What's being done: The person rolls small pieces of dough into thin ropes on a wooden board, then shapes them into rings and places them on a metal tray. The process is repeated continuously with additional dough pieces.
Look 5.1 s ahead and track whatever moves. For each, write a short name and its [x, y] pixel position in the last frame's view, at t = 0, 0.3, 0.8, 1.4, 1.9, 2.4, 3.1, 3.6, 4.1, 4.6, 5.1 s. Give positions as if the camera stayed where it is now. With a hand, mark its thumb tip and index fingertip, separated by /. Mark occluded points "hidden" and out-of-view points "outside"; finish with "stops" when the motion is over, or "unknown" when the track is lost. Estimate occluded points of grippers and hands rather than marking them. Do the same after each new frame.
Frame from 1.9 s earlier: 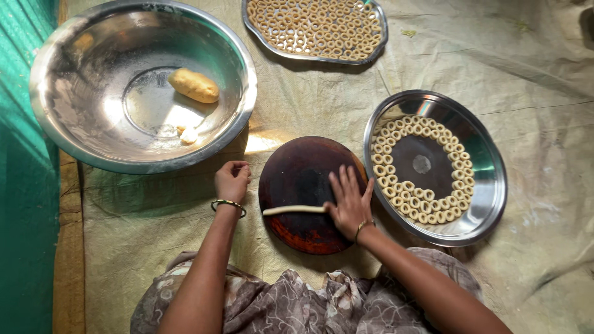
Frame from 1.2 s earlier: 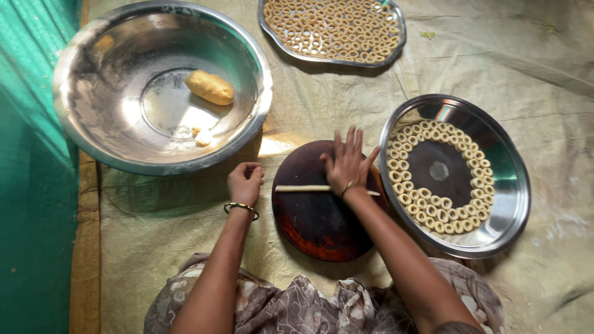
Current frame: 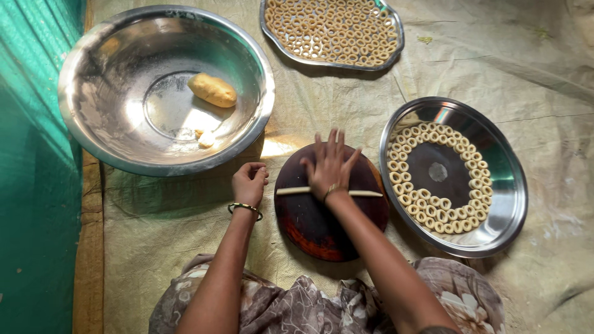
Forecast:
thin dough rope: [329, 190] [327, 182] [333, 218] [332, 181] [339, 217] [336, 188] [336, 215] [335, 187] [333, 204] [331, 206] [335, 199]
left hand: [264, 167]/[265, 166] [263, 168]/[264, 167] [260, 165]/[261, 169] [256, 157]/[265, 163] [244, 154]/[259, 161] [244, 154]/[259, 160] [240, 153]/[255, 159] [234, 153]/[253, 156] [248, 155]/[253, 158] [254, 174]/[258, 175] [293, 177]/[296, 177]
right hand: [303, 157]/[319, 129] [304, 142]/[318, 117] [297, 226]/[309, 190] [295, 138]/[310, 113] [287, 229]/[296, 193] [272, 160]/[283, 134] [262, 235]/[266, 200] [261, 168]/[271, 141] [293, 193]/[298, 169] [392, 210]/[407, 183] [371, 220]/[384, 189]

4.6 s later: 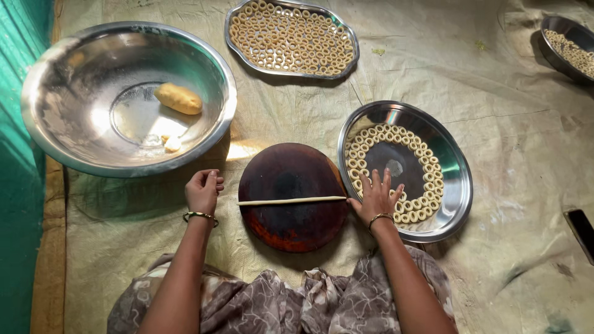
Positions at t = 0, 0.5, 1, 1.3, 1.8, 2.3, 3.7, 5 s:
left hand: [213, 171]/[218, 172] [250, 170]/[253, 170] [236, 165]/[237, 163] stops
right hand: [349, 200]/[362, 174] [329, 210]/[339, 180] [316, 213]/[329, 184] [314, 215]/[326, 185] [313, 237]/[331, 206] [319, 215]/[336, 187] [302, 213]/[317, 182] [277, 225]/[289, 190]

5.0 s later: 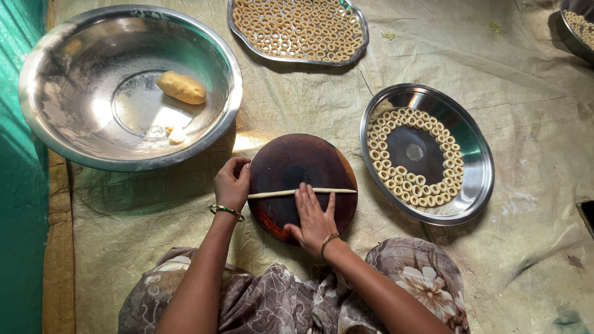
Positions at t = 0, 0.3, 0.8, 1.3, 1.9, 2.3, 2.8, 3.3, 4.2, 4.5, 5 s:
thin dough rope: [300, 191] [302, 194] [303, 193] [303, 190] [304, 191] [302, 199] [304, 189] [304, 189] [304, 189] [305, 189] [305, 174]
left hand: [248, 165]/[250, 163] [248, 164]/[249, 163] [249, 162]/[250, 161] [247, 161]/[249, 160] [247, 158]/[249, 157] [247, 157]/[249, 157] [240, 173]/[241, 172] [252, 200]/[248, 196] [289, 227]/[269, 200] [300, 221]/[278, 191] [299, 186]/[279, 158]
right hand: [287, 223]/[298, 188] [286, 235]/[298, 198] [287, 232]/[297, 197] [271, 227]/[281, 191] [249, 229]/[260, 191] [247, 245]/[255, 206] [301, 236]/[310, 201] [316, 272]/[325, 231] [311, 272]/[325, 230] stops

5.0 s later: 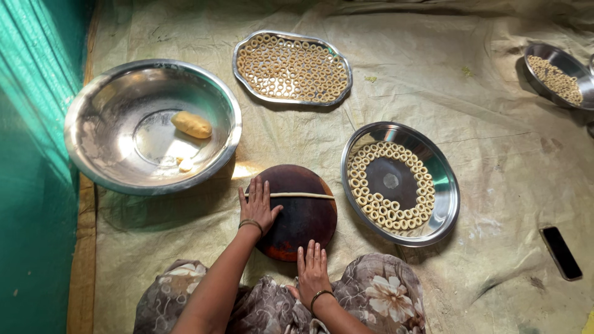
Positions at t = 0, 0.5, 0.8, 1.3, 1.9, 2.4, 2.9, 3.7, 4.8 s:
thin dough rope: [289, 195] [286, 213] [288, 213] [289, 192] [286, 211] [285, 197] [287, 197] [283, 213] [284, 206]
left hand: [282, 205]/[266, 180] [281, 244]/[263, 215] [282, 241]/[262, 212] [283, 198]/[267, 174] [284, 239]/[271, 209] [300, 199]/[286, 175] [302, 207]/[293, 180] [329, 211]/[311, 186] [340, 209]/[328, 181]

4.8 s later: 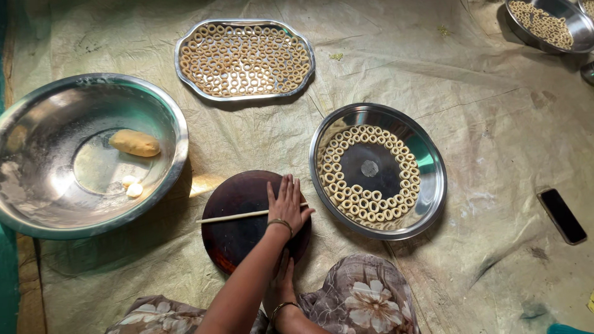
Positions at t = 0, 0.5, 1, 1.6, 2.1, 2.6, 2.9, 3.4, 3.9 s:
thin dough rope: [252, 214] [248, 223] [252, 221] [254, 224] [251, 230] [252, 230] [249, 229] [254, 235] [251, 237]
left hand: [314, 208]/[296, 178] [315, 233]/[305, 200] [310, 217]/[298, 188] [280, 233]/[279, 214] [274, 224]/[273, 221] [277, 225]/[276, 224] [274, 218]/[274, 217] [277, 210]/[278, 215] [277, 215]/[280, 216]
right hand: [259, 282]/[265, 256] [260, 286]/[267, 261] [260, 282]/[265, 256] [279, 259]/[281, 251] [301, 223]/[300, 213] [301, 226]/[303, 221] [301, 222]/[303, 216] [296, 229]/[290, 217] [289, 227]/[288, 222]

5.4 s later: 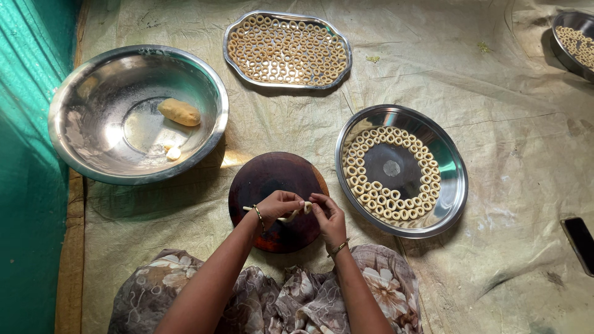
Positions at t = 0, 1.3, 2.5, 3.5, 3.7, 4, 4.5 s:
small dough ring: [307, 207] [315, 211] [299, 225] [297, 224] [294, 227] [291, 222] [290, 218]
left hand: [304, 203]/[303, 208] [300, 203]/[296, 202] [299, 225]/[296, 225] [292, 224]/[295, 227] [290, 223]/[291, 228] [284, 219]/[289, 220] [285, 222]/[288, 217]
right hand: [313, 204]/[311, 196] [318, 208]/[316, 203] [303, 229]/[302, 218] [305, 233]/[303, 224] [303, 231]/[299, 228] stops

